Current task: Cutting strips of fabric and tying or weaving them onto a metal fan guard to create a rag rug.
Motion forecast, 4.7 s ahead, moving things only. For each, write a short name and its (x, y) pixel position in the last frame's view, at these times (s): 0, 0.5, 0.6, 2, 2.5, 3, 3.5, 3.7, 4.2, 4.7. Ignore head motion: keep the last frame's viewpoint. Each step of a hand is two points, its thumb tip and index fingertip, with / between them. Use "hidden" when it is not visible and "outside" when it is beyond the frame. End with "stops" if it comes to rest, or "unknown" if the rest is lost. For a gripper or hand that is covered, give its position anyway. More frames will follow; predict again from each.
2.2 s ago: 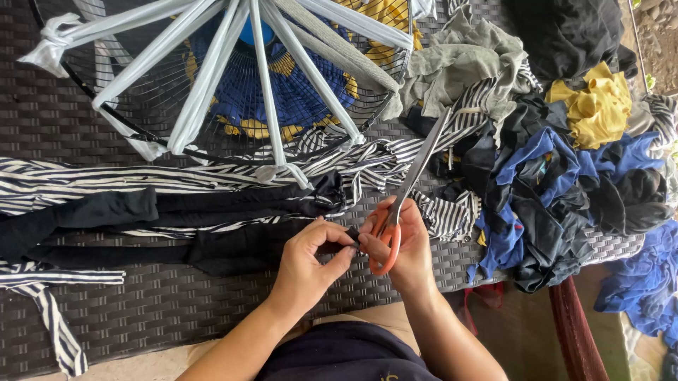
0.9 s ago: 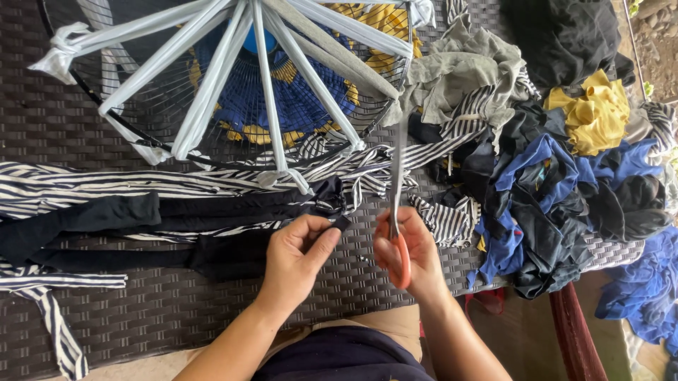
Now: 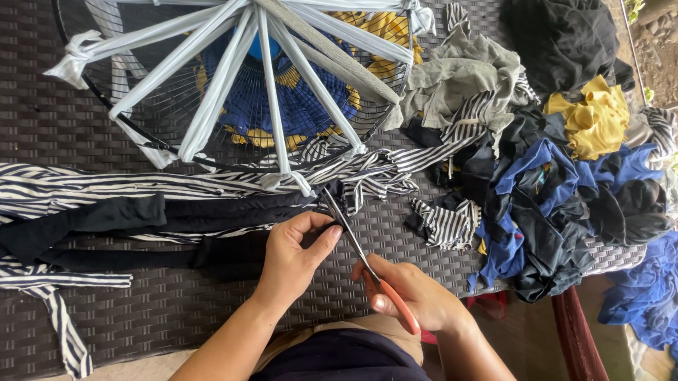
orange-handled scissors: (370, 271) (371, 271) (370, 270) (427, 168) stops
black fabric strip: (233, 257) (232, 258) (231, 256) (234, 255) (240, 255) (331, 241) (175, 265) stops
charcoal fabric strip: hidden hidden hidden hidden hidden hidden hidden (485, 183) (411, 207) (344, 262)
greenish-black fabric strip: (111, 215) (111, 215) (111, 215) (111, 215) (111, 215) (111, 215) (143, 206) (147, 206) (115, 212) (115, 212)
left hand: (340, 231)/(340, 229) (337, 231)/(337, 231) (336, 231)/(336, 231) (339, 244)/(340, 234) (355, 257)/(345, 240) (293, 266)/(295, 234) (164, 226)/(142, 213) (150, 207)/(138, 207) (372, 263)/(372, 246) (295, 310)/(289, 298)
right hand: (370, 304)/(358, 279) (372, 302)/(364, 283) (370, 305)/(363, 283) (353, 245)/(355, 231) (372, 238)/(373, 233) (418, 197)/(419, 199) (410, 188)/(420, 185) (472, 180)/(497, 174) (420, 232)/(424, 228) (422, 196)/(412, 173)

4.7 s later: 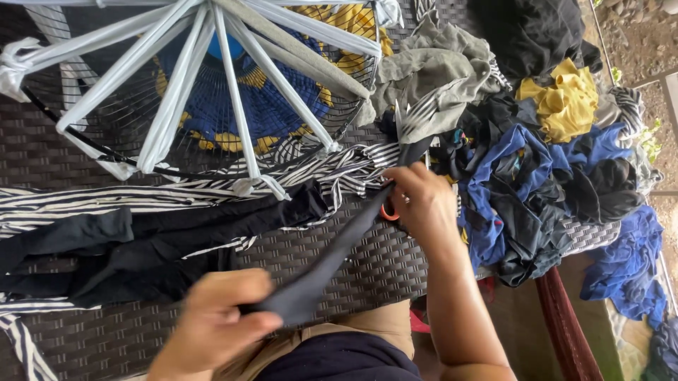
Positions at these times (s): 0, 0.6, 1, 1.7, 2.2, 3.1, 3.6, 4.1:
orange-handled scissors: (394, 196) (394, 196) (394, 196) (394, 196) (394, 196) (394, 196) (397, 180) (450, 213)
charcoal fabric strip: (323, 265) (215, 274) (305, 266) (295, 280) (305, 268) (336, 273) (317, 274) (299, 261)
black-and-white striped fabric strip: (424, 114) (372, 153) stops
left hand: (272, 319)/(267, 307) (173, 299)/(194, 280) (291, 291)/(304, 247) (296, 271)/(292, 271) (297, 271)/(296, 264) (326, 288)/(319, 282) (309, 255)/(301, 262) (280, 234)/(288, 228)
right hand: (400, 191)/(388, 168) (362, 226)/(362, 199) (314, 285)/(307, 251) (306, 277)/(302, 267) (323, 259)/(325, 255) (350, 246)/(349, 243) (399, 195)/(424, 197) (454, 244)/(484, 226)

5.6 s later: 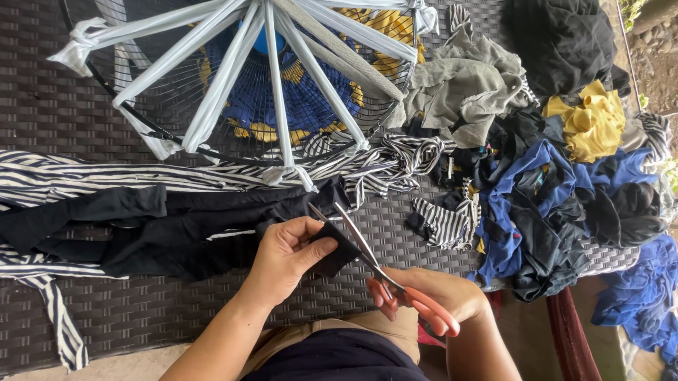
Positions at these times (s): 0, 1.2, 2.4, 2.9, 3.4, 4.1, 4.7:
orange-handled scissors: (381, 275) (399, 216) (404, 223) (391, 218) (388, 217) (404, 224) (407, 227)
charcoal fabric strip: (337, 252) (325, 246) (329, 247) (331, 262) (331, 262) (345, 240) (346, 244)
left hand: (332, 243)/(336, 237) (343, 254)/(334, 232) (347, 258)/(348, 211) (346, 277)/(353, 223) (340, 274)/(352, 228) (341, 256)/(346, 248) (345, 262)/(344, 255)
right hand: (447, 329)/(373, 298) (364, 256)/(374, 244) (356, 263)/(372, 248) (355, 272)/(361, 251) (350, 274)/(358, 251) (352, 265)/(369, 245) (359, 259)/(373, 243)

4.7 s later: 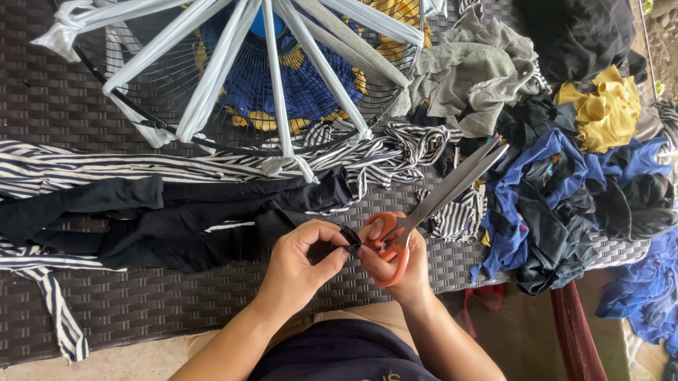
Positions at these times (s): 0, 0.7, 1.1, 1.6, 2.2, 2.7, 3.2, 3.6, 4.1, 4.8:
orange-handled scissors: (411, 221) (412, 212) (418, 208) (420, 204) (365, 268) (367, 266) (367, 263) (367, 262) (373, 268) (380, 268)
charcoal fabric strip: (347, 238) (348, 242) (354, 241) (347, 244) (320, 227) (323, 235) (325, 239) (324, 240) (320, 247) (324, 250)
left hand: (347, 257)/(345, 250) (349, 259)/(340, 254) (350, 259)/(342, 252) (341, 243)/(337, 241) (310, 205)/(300, 203) (323, 216)/(306, 207) (326, 220)/(304, 206) (321, 218)/(302, 203) (315, 215)/(320, 192) (328, 228)/(334, 224)
right hand: (361, 253)/(375, 238) (360, 252)/(377, 233) (371, 244)/(383, 228) (377, 244)/(385, 229) (409, 316)/(362, 298) (406, 310)/(372, 297) (400, 311)/(370, 293) (391, 302)/(383, 297) (389, 298)/(390, 300) (399, 295)/(393, 301)

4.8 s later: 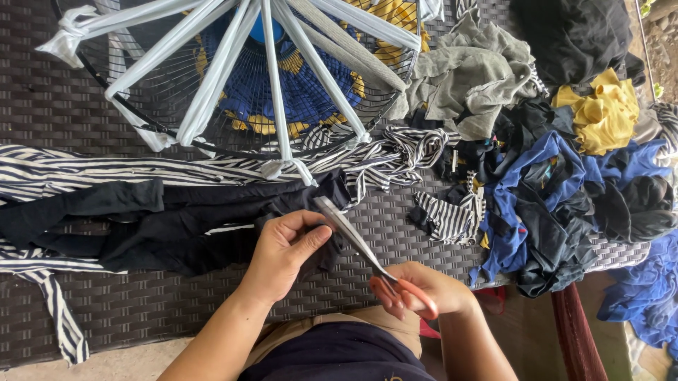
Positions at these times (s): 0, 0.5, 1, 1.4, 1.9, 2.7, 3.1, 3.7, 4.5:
orange-handled scissors: (379, 270) (391, 213) (398, 226) (411, 218) (411, 223) (414, 222) (419, 220) (365, 269) (369, 266)
charcoal fabric strip: (323, 252) (343, 248) (347, 251) (356, 252) (357, 253) (354, 248) (354, 245) (326, 246) (328, 251)
left hand: (327, 230)/(333, 226) (341, 237)/(343, 228) (356, 259)/(354, 266) (361, 270)/(351, 257) (357, 263)/(346, 252) (356, 259)/(341, 254) (356, 256)/(349, 254) (327, 227)/(327, 228) (327, 231)/(328, 231)
right hand: (398, 296)/(391, 302) (357, 257)/(359, 237) (362, 254)/(372, 256) (370, 261)/(373, 247) (368, 265)/(372, 247) (366, 255)/(371, 239) (368, 246)/(376, 235) (374, 314)/(368, 287) (376, 307)/(377, 285)

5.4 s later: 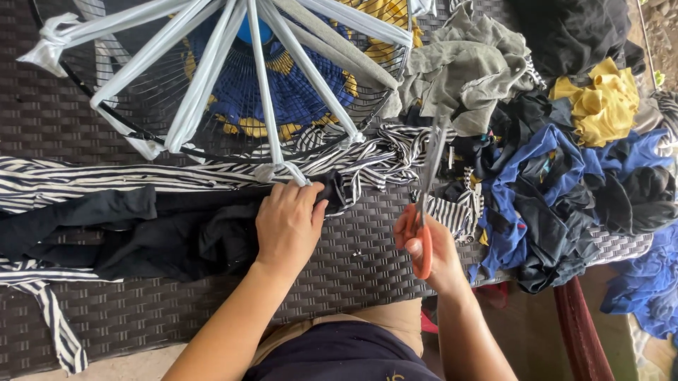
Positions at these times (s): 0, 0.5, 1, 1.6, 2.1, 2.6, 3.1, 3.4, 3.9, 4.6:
orange-handled scissors: (423, 210) (389, 197) (389, 196) (450, 166) (442, 171) (448, 178) stops
charcoal fabric strip: (238, 238) (238, 238) (238, 238) (238, 238) (238, 238) (322, 232) (437, 255) (393, 277) (360, 290) (360, 290)
long black fabric strip: (252, 197) (263, 198) (264, 196) (253, 207) (253, 207) (253, 207) (253, 207) (253, 207) (257, 209) (245, 211)
left hand: (325, 204)/(316, 184) (335, 224)/(333, 217) (334, 220)/(327, 218) (260, 209)/(259, 195) (254, 228)/(249, 214) (291, 258)/(277, 243) (306, 293)/(299, 260) (344, 242)/(346, 220) (340, 221)/(334, 217) (328, 226)/(323, 220)
right hand: (414, 241)/(399, 230) (344, 229)/(358, 220) (337, 235)/(351, 220) (439, 185)/(450, 179) (433, 194)/(446, 184) (384, 201)/(376, 202) outside/(661, 222) (468, 193)/(465, 195) (361, 219)/(354, 205) (339, 229)/(344, 219)

